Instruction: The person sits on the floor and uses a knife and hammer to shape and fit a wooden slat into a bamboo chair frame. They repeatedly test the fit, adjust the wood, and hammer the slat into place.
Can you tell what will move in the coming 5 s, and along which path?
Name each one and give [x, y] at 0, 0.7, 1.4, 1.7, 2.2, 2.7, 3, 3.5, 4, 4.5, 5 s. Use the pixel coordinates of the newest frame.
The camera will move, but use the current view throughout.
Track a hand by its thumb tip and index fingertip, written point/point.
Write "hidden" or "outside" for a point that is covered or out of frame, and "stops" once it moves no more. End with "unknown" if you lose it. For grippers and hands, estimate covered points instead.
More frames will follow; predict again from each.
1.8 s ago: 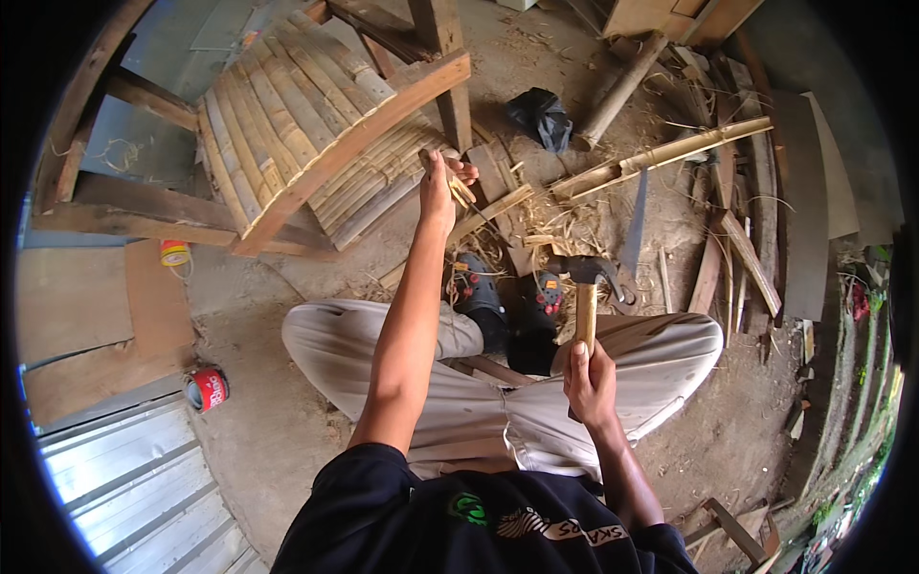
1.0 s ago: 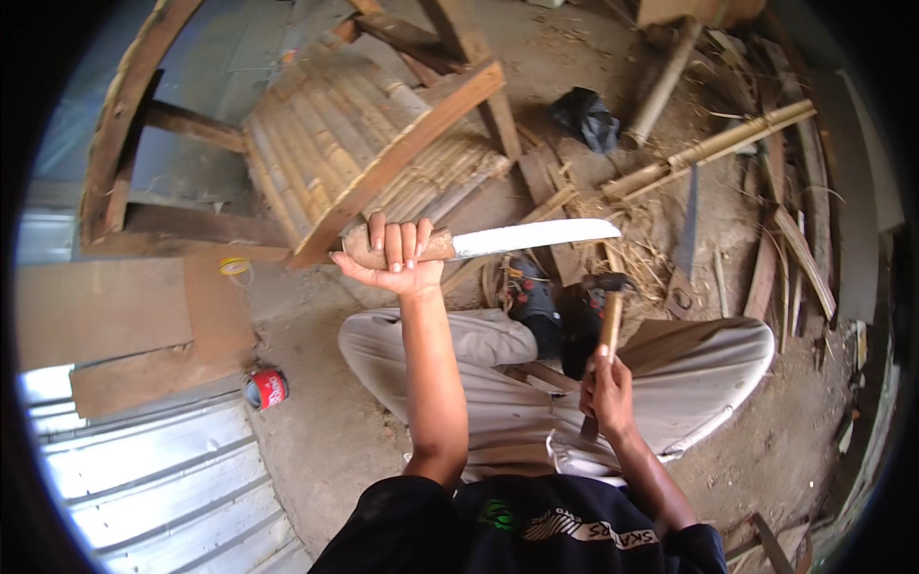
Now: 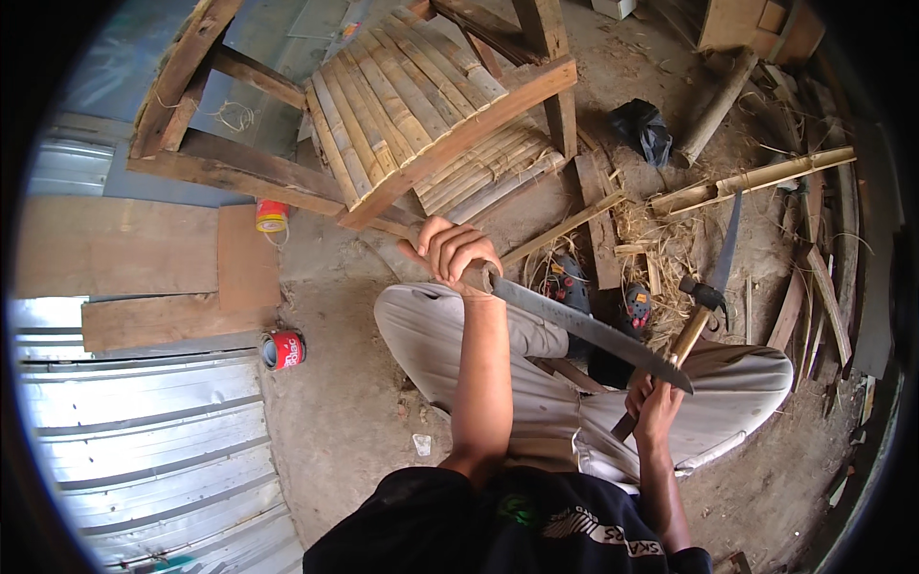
machete with wooden handle: [546, 309] [520, 227] [550, 251] [546, 242] [559, 213] [611, 215] [609, 212] [617, 231] [627, 231] stops
claw hammer with wooden handle: [684, 340] [687, 344] [682, 343] [681, 342] [687, 337] [713, 268] [754, 238] [664, 261] [796, 231] [682, 240] [731, 233]
left hand: [399, 243]/[419, 255] [429, 183]/[474, 172] [443, 185]/[458, 196] [437, 188]/[463, 194] [586, 200]/[570, 199] [633, 228]/[625, 221] [629, 228]/[622, 222] [635, 244]/[629, 233] [646, 248]/[638, 237] [641, 247]/[636, 230] [641, 249]/[639, 230]
right hand: [673, 357]/[654, 374] [687, 354]/[666, 367] [683, 351]/[661, 364] [683, 349]/[661, 362] [684, 353]/[660, 365] [687, 321]/[676, 328] [721, 289]/[714, 298] [680, 302]/[691, 301] [729, 279]/[718, 278] [690, 281]/[703, 304] [699, 278]/[703, 284]

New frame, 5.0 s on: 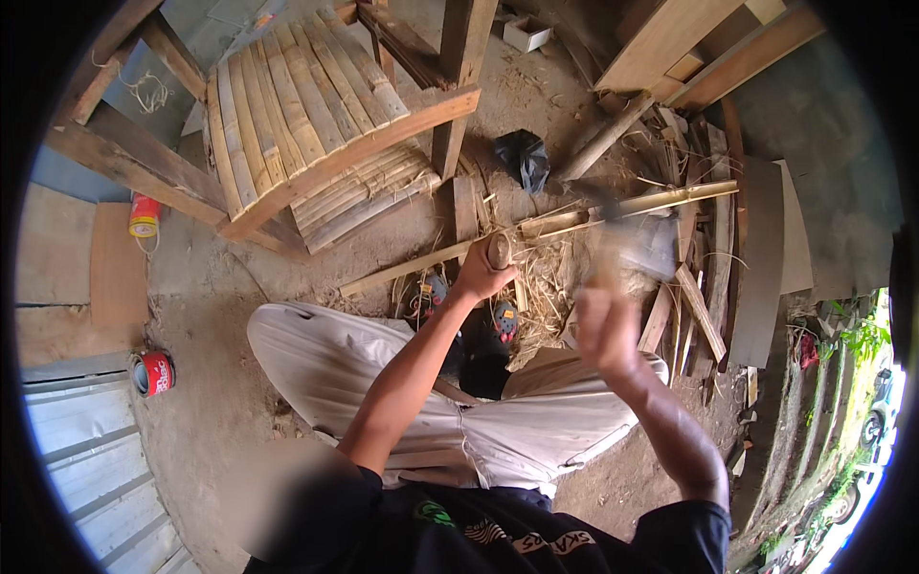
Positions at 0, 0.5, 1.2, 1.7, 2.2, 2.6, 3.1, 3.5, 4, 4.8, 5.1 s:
machete with wooden handle: [498, 251] [501, 259] [421, 250] [430, 229] [463, 226] [498, 289] [538, 298] [503, 279] [468, 239] [476, 231] [474, 228]
claw hammer with wooden handle: [610, 258] [624, 195] [515, 299] [500, 313] [574, 298] [604, 311] [630, 272] [596, 269] [528, 318] [521, 306] [524, 299]
short flat wooden plank: [467, 227] [467, 227] [458, 255] [481, 250] stops
left hand: [514, 270]/[512, 252] [514, 279]/[513, 257] [424, 226]/[417, 219] [418, 201]/[406, 192] [323, 221]/[334, 222] [359, 269]/[374, 268] [446, 286]/[443, 276] [455, 301]/[468, 339] [436, 286]/[456, 318] [450, 291]/[453, 314] [450, 293]/[453, 314]
right hand: [580, 297]/[581, 302] [596, 280]/[591, 284] [505, 334]/[506, 334] [506, 340]/[516, 337] [547, 302]/[531, 316] [624, 302]/[586, 306] [605, 267]/[602, 281] [600, 268]/[570, 278] [480, 347]/[491, 337] [473, 335]/[480, 329] [478, 325]/[481, 323]

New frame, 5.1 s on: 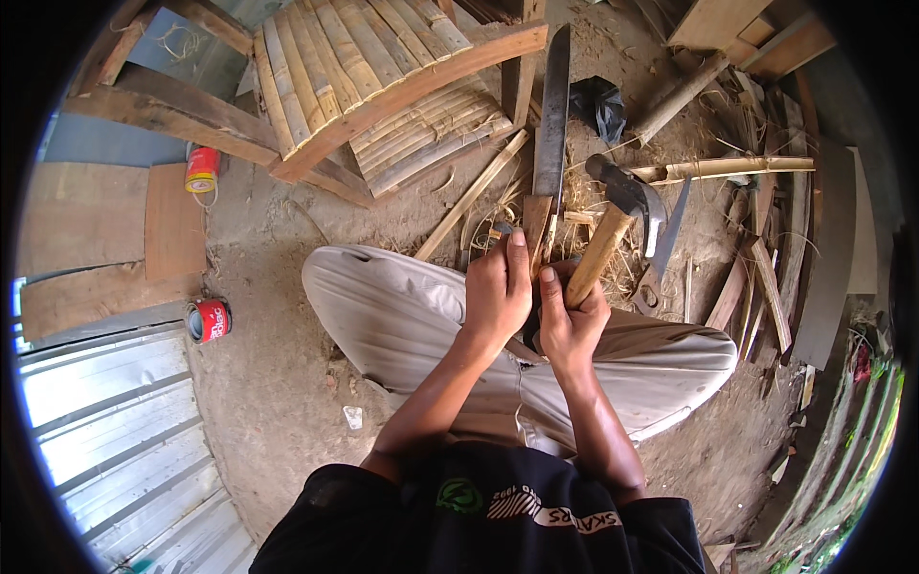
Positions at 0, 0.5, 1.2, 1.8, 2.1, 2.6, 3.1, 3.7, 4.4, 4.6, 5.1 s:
machete with wooden handle: [547, 165] [530, 169] [531, 166] [532, 151] [536, 151] [576, 162] [596, 186] [649, 245] [586, 165] [581, 154] [590, 156]
claw hammer with wooden handle: [600, 247] [639, 245] [606, 246] [568, 303] [578, 321] [645, 278] [720, 243] [724, 246] [640, 306] [629, 349] [590, 321]
left hand: [519, 234]/[522, 258] [505, 225]/[529, 265] [521, 237]/[521, 258] [500, 202]/[524, 241] [502, 207]/[532, 235] [545, 241]/[541, 262] [551, 279]/[535, 273] [570, 320]/[558, 300] [546, 214]/[548, 248] [544, 199]/[550, 244] [543, 208]/[555, 246]
right hand: [549, 271]/[551, 271] [594, 256]/[587, 276] [563, 269]/[553, 282] [585, 347]/[564, 365] [587, 356]/[569, 368] [598, 296]/[595, 316] [663, 239]/[658, 247] [673, 230]/[668, 246] [650, 333]/[603, 347] [607, 359]/[579, 368] [593, 358]/[579, 372]

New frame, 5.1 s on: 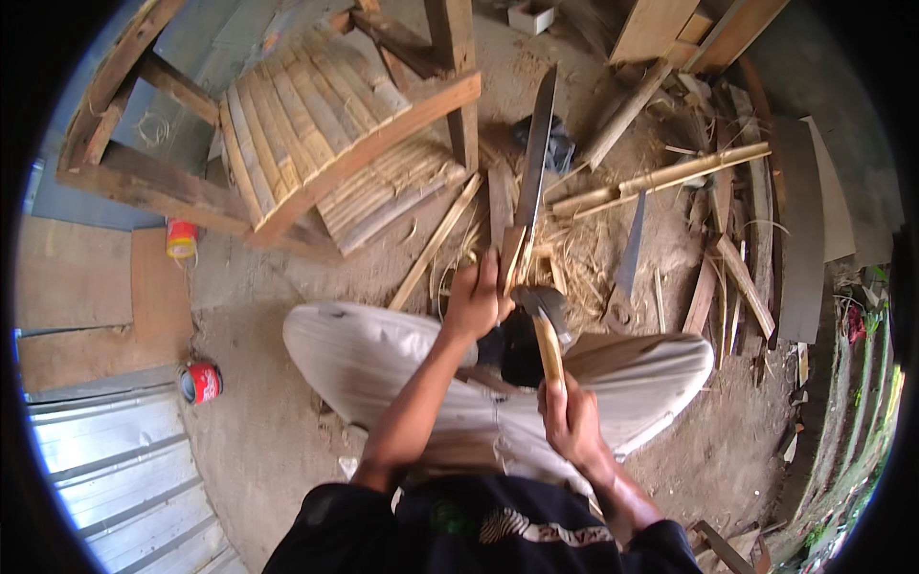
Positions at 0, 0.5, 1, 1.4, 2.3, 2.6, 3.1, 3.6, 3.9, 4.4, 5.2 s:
machete with wooden handle: [530, 194] [528, 218] [527, 245] [520, 232] [529, 208] [535, 215] [514, 230] [526, 227] [531, 231] [540, 258] [547, 265]
claw hammer with wooden handle: [549, 349] [589, 330] [602, 295] [571, 327] [563, 288] [570, 296] [610, 289] [601, 285] [613, 242] [596, 200] [604, 217]
left hand: [492, 251]/[509, 284] [496, 255]/[533, 269] [501, 296]/[537, 282] [495, 287]/[525, 269] [520, 304]/[509, 267] [523, 302]/[507, 268] [487, 289]/[511, 288] [495, 289]/[518, 299] [501, 294]/[515, 304] [510, 318]/[521, 317] [511, 329]/[519, 325]
right hand: [555, 383]/[547, 397] [570, 361]/[553, 372] [577, 315]/[560, 330] [572, 354]/[544, 355] [535, 314]/[535, 316] [548, 311]/[541, 324] [581, 295]/[578, 316] [570, 294]/[564, 318] [574, 249]/[571, 276] [552, 215]/[556, 225] [563, 230]/[567, 234]

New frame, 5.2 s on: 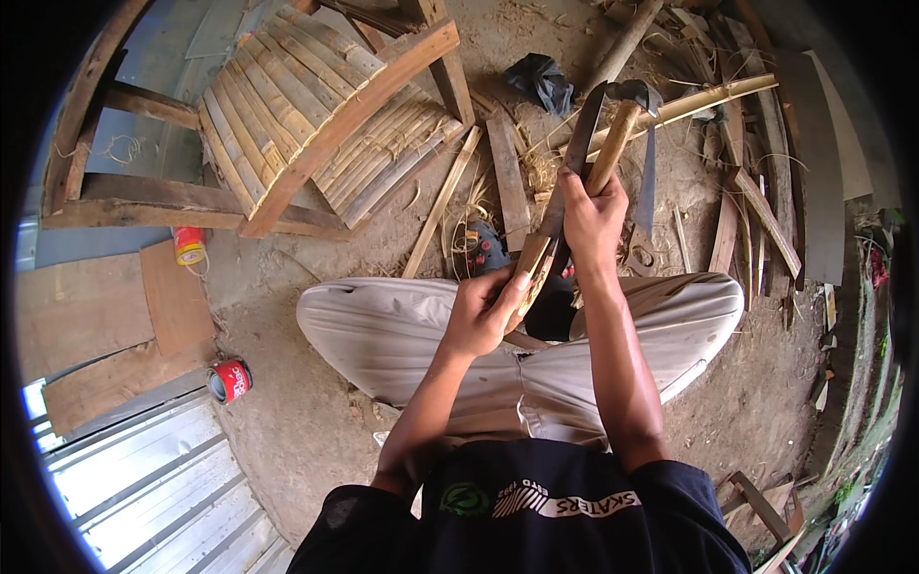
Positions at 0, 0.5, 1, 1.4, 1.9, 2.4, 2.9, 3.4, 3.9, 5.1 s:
machete with wooden handle: [556, 208] [577, 209] [508, 263] [479, 207] [497, 159] [528, 162] [526, 162] [526, 161] [530, 161] [536, 167]
claw hammer with wooden handle: [610, 151] [639, 159] [551, 222] [553, 232] [629, 180] [717, 157] [601, 165] [561, 176] [612, 121] [608, 153]
left hand: [525, 281]/[533, 276] [538, 293]/[537, 266] [534, 283]/[511, 245] [488, 195]/[475, 192] [520, 164]/[513, 160] [546, 174]/[540, 165] [543, 172]/[536, 167] [547, 166]/[543, 153] [548, 170]/[542, 160] [554, 173]/[547, 164]
right hand: [568, 169]/[574, 173] [591, 171]/[593, 178] [532, 223]/[524, 231] [543, 234]/[533, 257] [629, 227]/[585, 240] [633, 201]/[606, 223] [603, 193]/[600, 236] [573, 204]/[581, 241] [626, 175]/[611, 215] [617, 185]/[611, 226]

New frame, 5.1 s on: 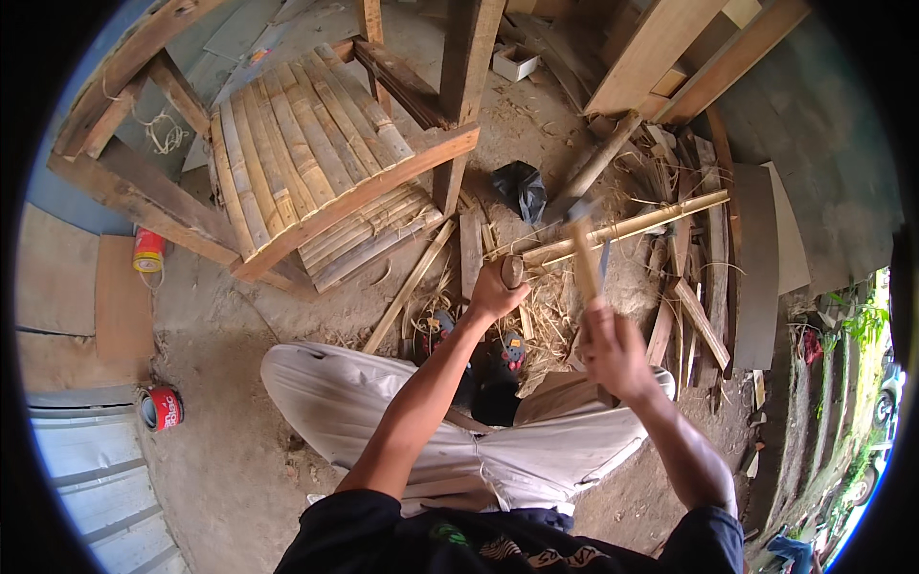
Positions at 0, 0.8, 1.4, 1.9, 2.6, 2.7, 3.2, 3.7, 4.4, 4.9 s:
machete with wooden handle: [511, 273] [500, 267] [508, 193] [481, 237] [496, 318] [491, 317] [471, 310] [525, 305] [535, 329] [520, 327]
claw hammer with wooden handle: [587, 280] [591, 282] [512, 347] [594, 310] [598, 330] [595, 328] [560, 315] [629, 286] [648, 289] [581, 297]
short flat wooden plank: [471, 258] [471, 258] [498, 277] [476, 268] stops
left hand: [526, 281]/[520, 271] [515, 276]/[512, 266] [526, 157]/[522, 161] [363, 209]/[375, 211] [349, 286]/[394, 288] [345, 288]/[391, 288] [329, 288]/[381, 283] [427, 288]/[421, 283] [475, 343]/[468, 330] [484, 371]/[482, 376]
right hand: [592, 306]/[579, 336] [588, 313]/[572, 343] [512, 360]/[506, 381] [576, 308]/[556, 329] [578, 309]/[572, 321] [573, 307]/[569, 320] [549, 298]/[542, 308] [603, 285]/[604, 307] [590, 305]/[594, 316] [567, 296]/[559, 317]

